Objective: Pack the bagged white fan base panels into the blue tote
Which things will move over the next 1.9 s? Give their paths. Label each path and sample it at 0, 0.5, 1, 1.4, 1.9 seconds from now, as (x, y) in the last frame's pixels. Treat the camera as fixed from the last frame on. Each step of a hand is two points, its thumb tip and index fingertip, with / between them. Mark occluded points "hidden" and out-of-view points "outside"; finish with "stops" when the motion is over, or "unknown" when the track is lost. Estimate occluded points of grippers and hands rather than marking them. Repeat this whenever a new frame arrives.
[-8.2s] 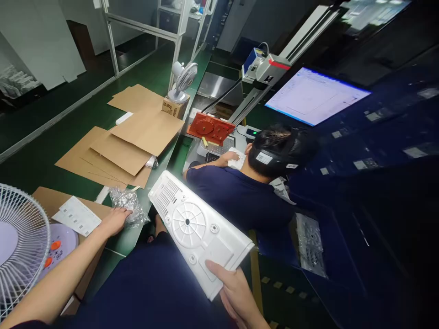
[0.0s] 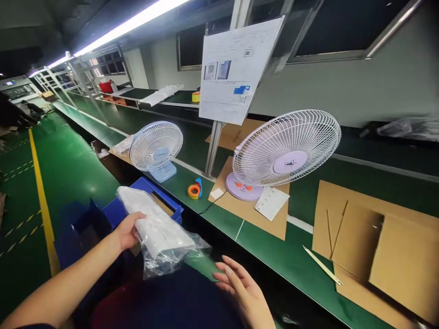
white fan base panel: (155, 226) (144, 214) (137, 206) (131, 205) (137, 217)
clear plastic bag: (162, 234) (148, 219) (139, 210) (131, 209) (135, 219)
right hand: (226, 263)/(222, 258) (225, 250)/(224, 256) (219, 248)/(221, 255) (210, 243)/(211, 250) (208, 245)/(210, 253)

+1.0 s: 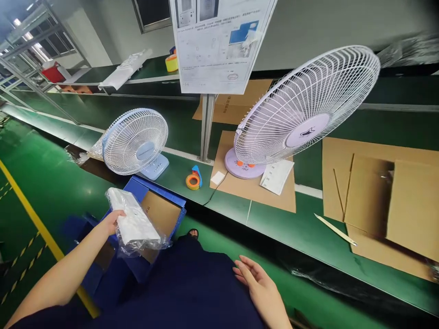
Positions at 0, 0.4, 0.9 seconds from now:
left hand: (125, 216)/(130, 215) (120, 222)/(124, 218) (136, 234)/(135, 233)
right hand: (237, 261)/(238, 257) (225, 255)/(226, 253) (223, 257)/(225, 257)

